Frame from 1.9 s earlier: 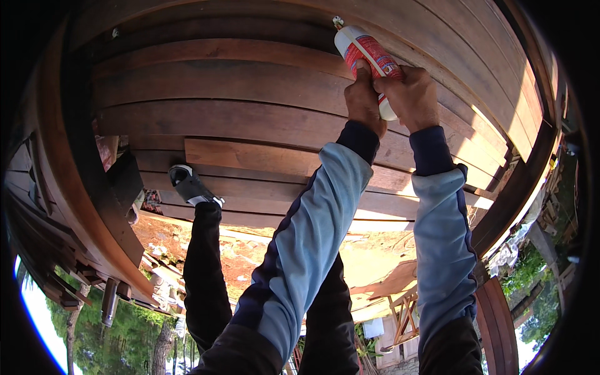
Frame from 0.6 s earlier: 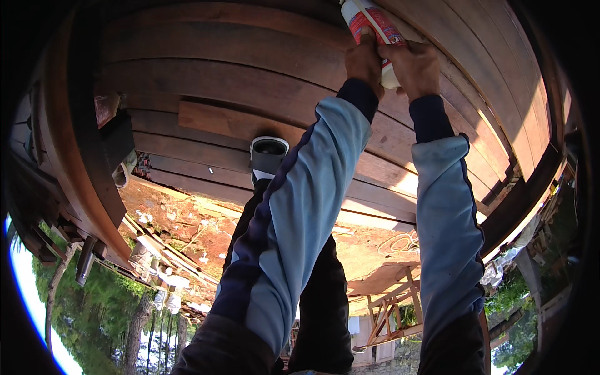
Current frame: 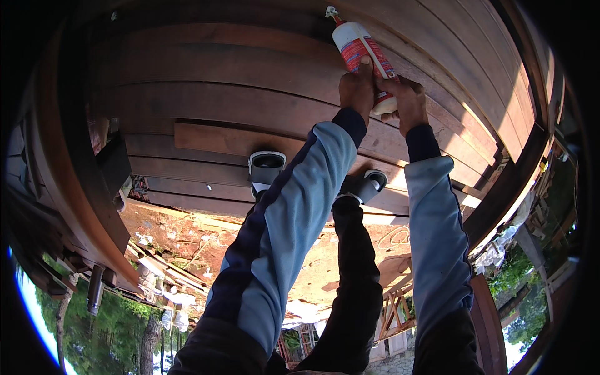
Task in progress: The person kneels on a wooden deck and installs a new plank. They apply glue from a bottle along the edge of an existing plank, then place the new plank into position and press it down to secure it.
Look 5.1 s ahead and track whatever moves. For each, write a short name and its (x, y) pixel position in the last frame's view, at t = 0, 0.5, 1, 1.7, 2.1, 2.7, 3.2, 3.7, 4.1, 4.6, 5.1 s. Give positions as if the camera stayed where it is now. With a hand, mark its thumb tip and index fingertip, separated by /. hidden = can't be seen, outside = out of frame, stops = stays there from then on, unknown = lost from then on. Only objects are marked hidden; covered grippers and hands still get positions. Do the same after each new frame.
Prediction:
white glue bottle with red label: (366, 62) (376, 73) (422, 105) (470, 139) (477, 138) (477, 135) (478, 138) (483, 140) (483, 137) (475, 135) (472, 141)
left hand: (362, 55)/(376, 71) (385, 77)/(375, 80) (433, 111)/(413, 109) (471, 135)/(465, 141) (473, 131)/(474, 134) (474, 128)/(471, 134) (476, 131)/(476, 135) (479, 134)/(481, 135) (481, 132)/(482, 132) (474, 131)/(468, 133) (478, 145)/(464, 140)
right hand: (380, 77)/(378, 81) (391, 97)/(382, 94) (428, 127)/(419, 121) (474, 154)/(467, 151) (483, 151)/(479, 149) (483, 148)/(477, 150) (485, 149)/(480, 149) (491, 151)/(487, 149) (490, 146)/(487, 143) (483, 149)/(476, 145) (477, 156)/(470, 152)

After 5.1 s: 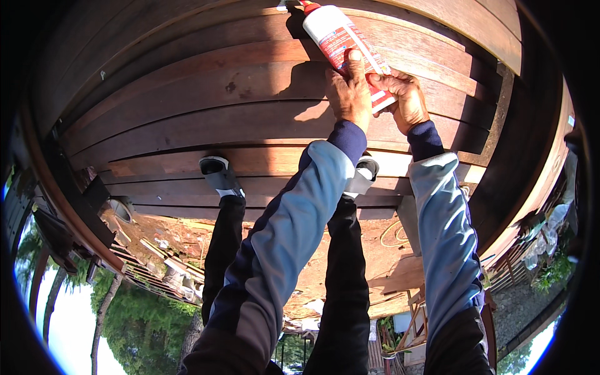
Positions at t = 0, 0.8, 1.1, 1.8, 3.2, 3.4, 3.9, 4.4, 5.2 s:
white glue bottle with red label: (347, 53) (478, 103) (491, 110) (497, 117) (514, 99) stops
left hand: (353, 51)/(349, 60) (481, 113)/(461, 110) (462, 131)/(443, 116) (329, 120)/(313, 86) (334, 126)/(323, 93) stops
right hand: (373, 75)/(367, 75) (480, 128)/(472, 122) (497, 124)/(487, 123) (505, 132)/(496, 128) (520, 109)/(524, 107) (516, 109)/(520, 108) (513, 118)/(516, 114) (519, 112)/(525, 111) (516, 112)/(521, 116)

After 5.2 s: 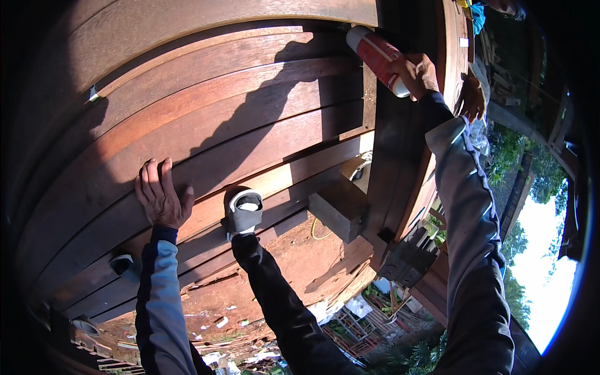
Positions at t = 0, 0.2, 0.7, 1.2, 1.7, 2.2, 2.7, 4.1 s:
white glue bottle with red label: (379, 57) (372, 62) (371, 70) (364, 78) (365, 64) (349, 59) (342, 103) (458, 212)
left hand: (188, 186)/(167, 159) (188, 184)/(167, 159) (188, 185)/(165, 158) (188, 185)/(163, 159) (186, 183)/(163, 157) (187, 182)/(166, 156) (192, 186)/(165, 157) (243, 279)/(218, 245)
right hand: (387, 66)/(396, 65) (380, 70)/(387, 76) (382, 82)/(375, 84) (375, 93)/(355, 85) (378, 65)/(369, 65) (368, 61)/(361, 65) (345, 124)/(324, 115) (436, 199)/(437, 205)

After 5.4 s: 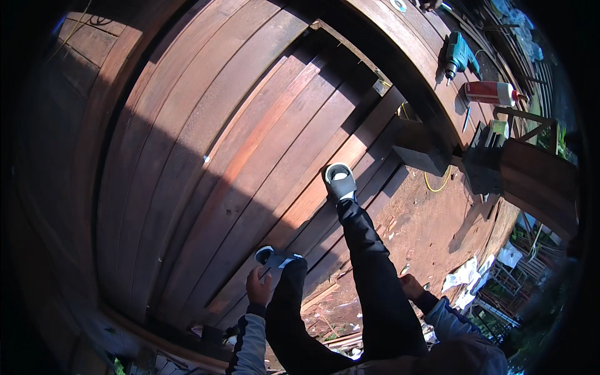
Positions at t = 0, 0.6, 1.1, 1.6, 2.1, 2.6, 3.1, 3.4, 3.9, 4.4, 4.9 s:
long narrow reddish wooden plank: (204, 216) (223, 184) (214, 193) (201, 222) (200, 223) (193, 208) (190, 194) (200, 175) (199, 157) stops
left hand: (270, 274)/(263, 267) (196, 246)/(177, 241) (188, 263)/(169, 255) (192, 254)/(175, 247) (190, 253)/(175, 247) (182, 241)/(168, 235) (177, 234)/(162, 230) (172, 240)/(158, 234) (165, 242)/(153, 240) stops
right hand: (393, 281)/(392, 281) (264, 137)/(249, 125) (264, 136)/(245, 127) (276, 117)/(253, 112) (279, 103)/(258, 98) (282, 81)/(261, 75) (275, 72)/(256, 65) (261, 96)/(247, 87) (249, 99)/(237, 91) (241, 102)/(232, 95) (247, 101)/(240, 97)

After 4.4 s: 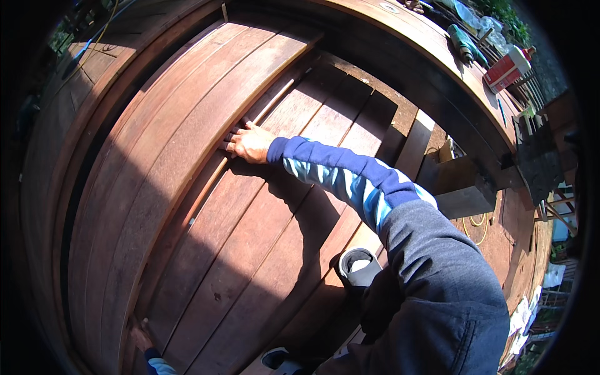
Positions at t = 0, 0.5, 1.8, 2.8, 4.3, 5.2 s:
long narrow reddish wooden plank: (175, 228) (178, 224) (182, 222) (185, 214) (184, 224) (183, 224)
left hand: (142, 324)/(131, 320) (143, 321)/(134, 318) (153, 299)/(147, 307) (163, 289)/(148, 283) (160, 283)/(150, 288) (159, 283)/(152, 294)
right hand: (236, 157)/(225, 148) (242, 155)/(234, 152) (321, 76)/(323, 73) (317, 81)/(313, 74) (315, 84)/(309, 71) (314, 92)/(308, 76)

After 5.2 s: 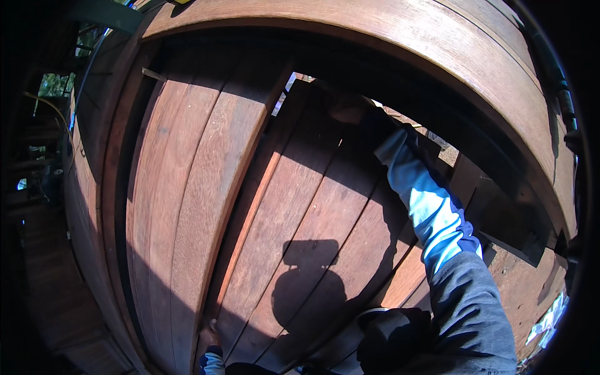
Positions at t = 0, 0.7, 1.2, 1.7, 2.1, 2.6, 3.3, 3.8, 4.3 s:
long narrow reddish wooden plank: (225, 261) (225, 261) (225, 261) (229, 271) (227, 279) (221, 298) hidden hidden hidden
left hand: (213, 319)/(209, 325) (222, 322)/(202, 314) (229, 326)/(204, 311) (231, 322)/(206, 308) (233, 320)/(207, 306) (234, 319)/(208, 305) (241, 340)/(225, 330) (166, 293)/(133, 273) (170, 293)/(143, 270)
right hand: (327, 107)/(315, 85) (322, 110)/(325, 103) (333, 113)/(313, 85) (333, 109)/(313, 83) (350, 157)/(339, 127) (323, 214)/(320, 187) (293, 263)/(280, 236) (419, 347)/(424, 332) (233, 292)/(228, 266)

